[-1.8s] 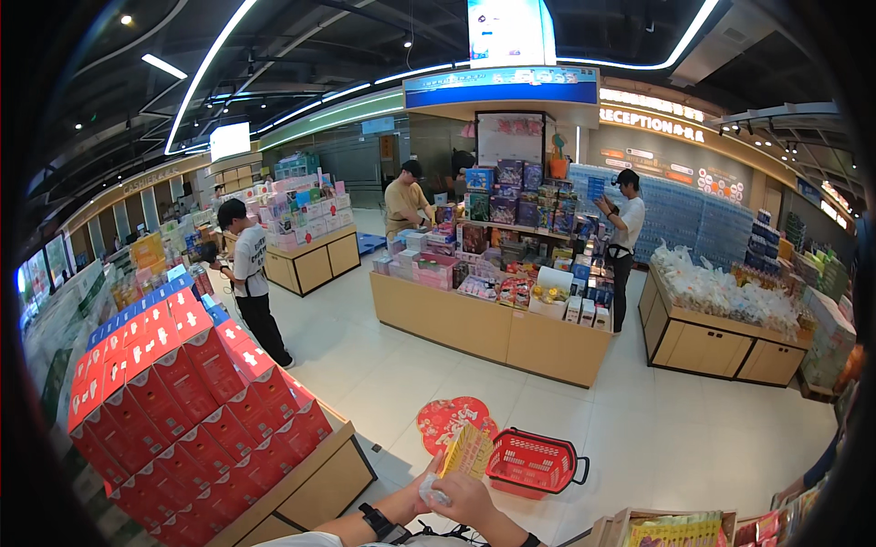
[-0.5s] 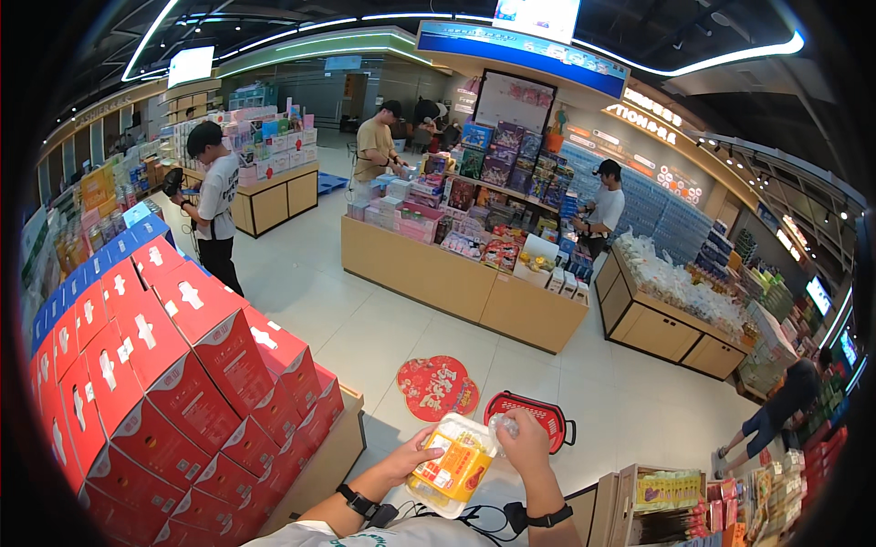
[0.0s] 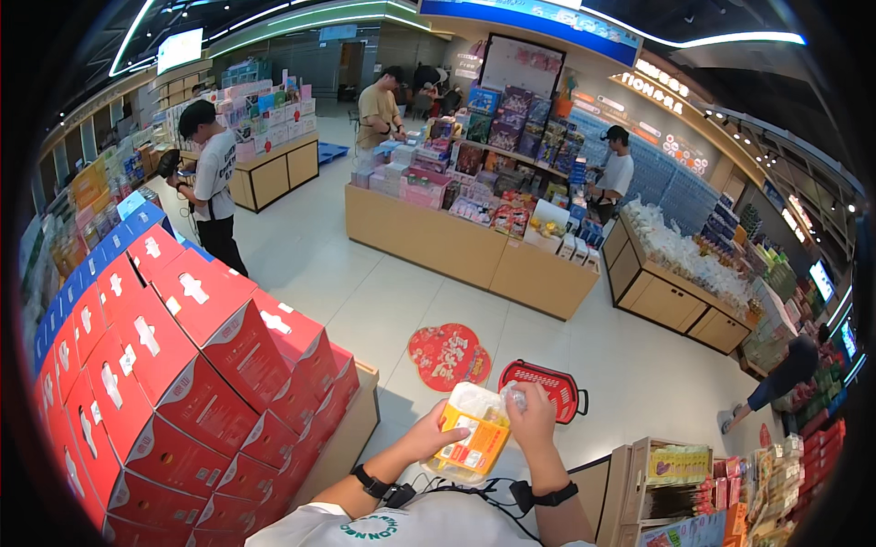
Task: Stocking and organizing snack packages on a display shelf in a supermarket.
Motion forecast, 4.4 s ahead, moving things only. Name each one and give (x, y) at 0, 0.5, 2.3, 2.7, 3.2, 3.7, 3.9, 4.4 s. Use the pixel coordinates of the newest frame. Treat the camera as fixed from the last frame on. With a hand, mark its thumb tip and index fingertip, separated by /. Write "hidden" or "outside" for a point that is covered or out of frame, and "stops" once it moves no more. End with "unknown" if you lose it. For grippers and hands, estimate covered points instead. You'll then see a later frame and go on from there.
yellow snack package: (471, 432) (464, 452) (537, 509) (601, 526) outside outside outside outside
crumpled white wipe: (513, 398) (464, 404) hidden hidden outside outside outside outside
left hand: (468, 431)/(466, 406) (447, 408)/(472, 410) (518, 470)/(538, 468) (569, 476)/(568, 496) (514, 470)/(507, 466) (495, 468)/(487, 465) (526, 476)/(517, 472) (504, 482)/(496, 478)
right hand: (510, 398)/(517, 390) (473, 403)/(479, 393) (562, 521)/(583, 496) (596, 546)/(615, 530) outside outside outside outside

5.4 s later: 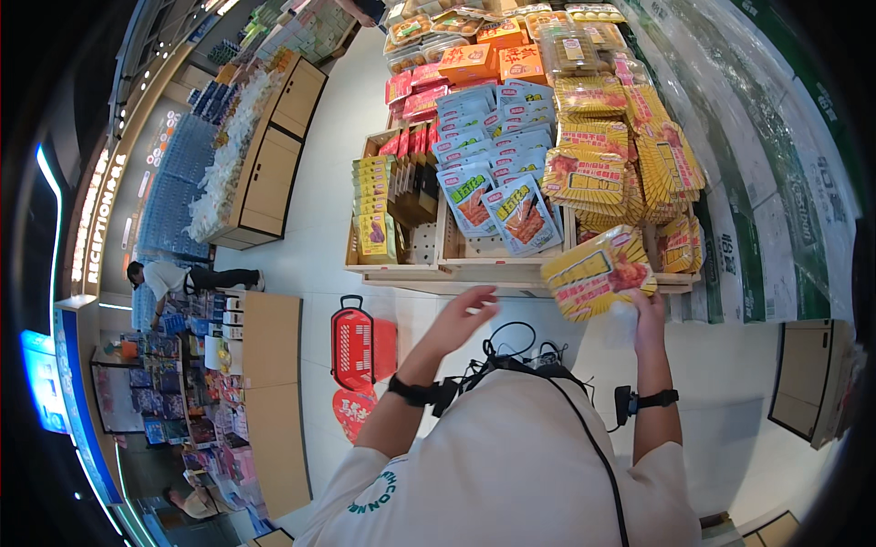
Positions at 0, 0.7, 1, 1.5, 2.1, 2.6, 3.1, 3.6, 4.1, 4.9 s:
yellow snack package: (598, 273) (513, 328) (618, 256) (673, 242) (672, 244) (672, 244) (672, 244) (672, 244) (672, 244) hidden
yellow snack package: hidden hidden hidden hidden (644, 247) (649, 245) (653, 256) (485, 304) (349, 387) (295, 467)
crumpled white wipe: (624, 310) (633, 304) (636, 302) (663, 295) (633, 293) (642, 284) (664, 298) (565, 325) (370, 339) (297, 498)
left hand: (494, 313)/(493, 293) (508, 337)/(510, 313) (409, 324)/(403, 308) (389, 354)/(383, 342) (405, 342)/(401, 331) (389, 378)/(382, 369) (398, 346)/(394, 335) (409, 330)/(413, 305) (341, 416)/(337, 390) (300, 503)/(295, 485)
right hand: (634, 289)/(636, 278) (524, 341)/(527, 308) (629, 271)/(637, 261) (679, 257)/(692, 260) (639, 260)/(646, 262) (637, 256)/(649, 264) (664, 264)/(668, 272) (538, 299)/(534, 294) (350, 316)/(367, 317) (317, 503)/(304, 507)

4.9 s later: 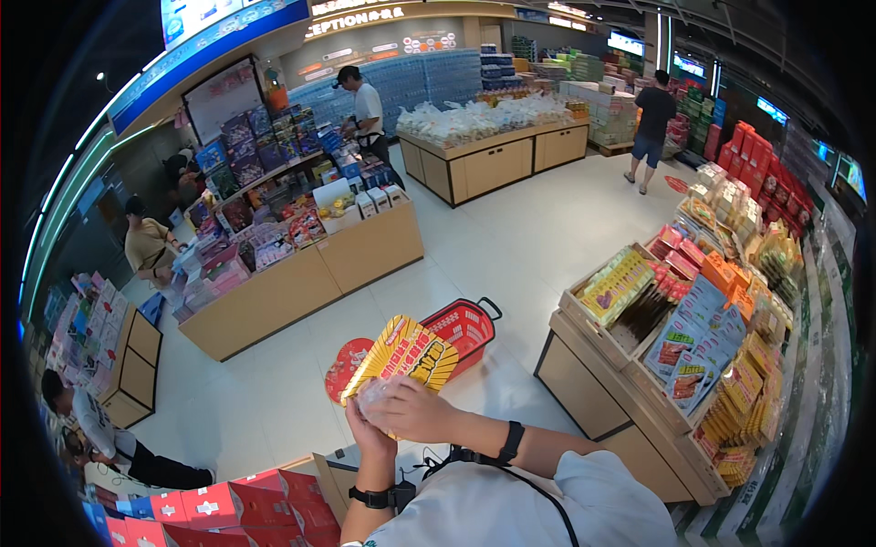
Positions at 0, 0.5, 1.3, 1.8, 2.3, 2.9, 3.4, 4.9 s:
yellow snack package: (401, 366) (436, 345) (443, 362) (407, 442) (371, 459) (340, 535) (314, 462) outside
crumpled white wipe: (374, 397) (409, 377) (455, 386) (415, 387) (394, 400) (318, 476) (301, 399) outside
left hand: (347, 398)/(368, 379) (384, 375)/(406, 358) (429, 408)/(422, 392) (391, 468)/(379, 463) (363, 482)/(341, 474) outside (311, 493)/(301, 490) outside
right hand: (389, 424)/(372, 412) (421, 413)/(408, 395) (476, 400)/(459, 396) (432, 407)/(416, 408) (403, 401)/(387, 390) (323, 470)/(309, 473) (317, 400)/(298, 400) outside

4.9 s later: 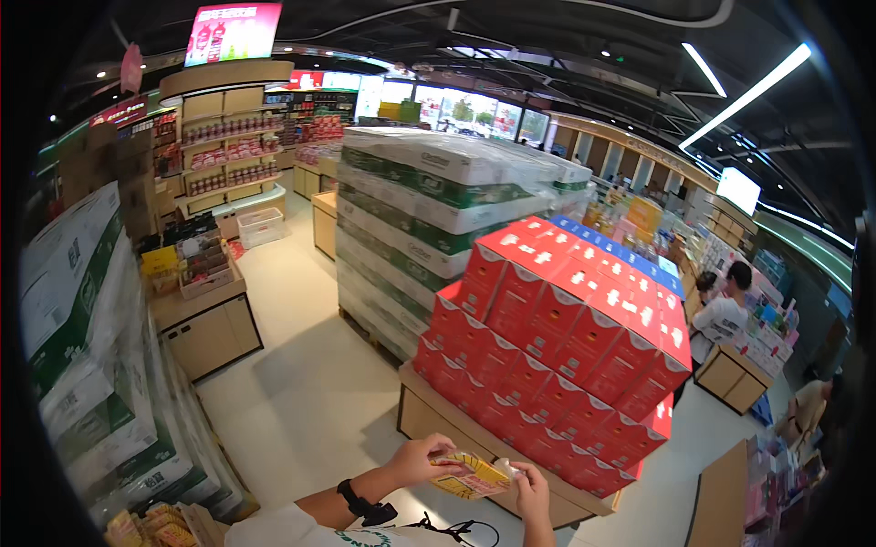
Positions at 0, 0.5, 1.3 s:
yellow snack package: (469, 475) (342, 449) (314, 393)
crumpled white wipe: (506, 469) (345, 410) (307, 360)
left hand: (458, 471)/(450, 447) (322, 417)/(313, 414) (275, 365)/(284, 370)
right hand: (517, 477)/(511, 468) (353, 413)/(341, 404) (313, 360)/(300, 359)

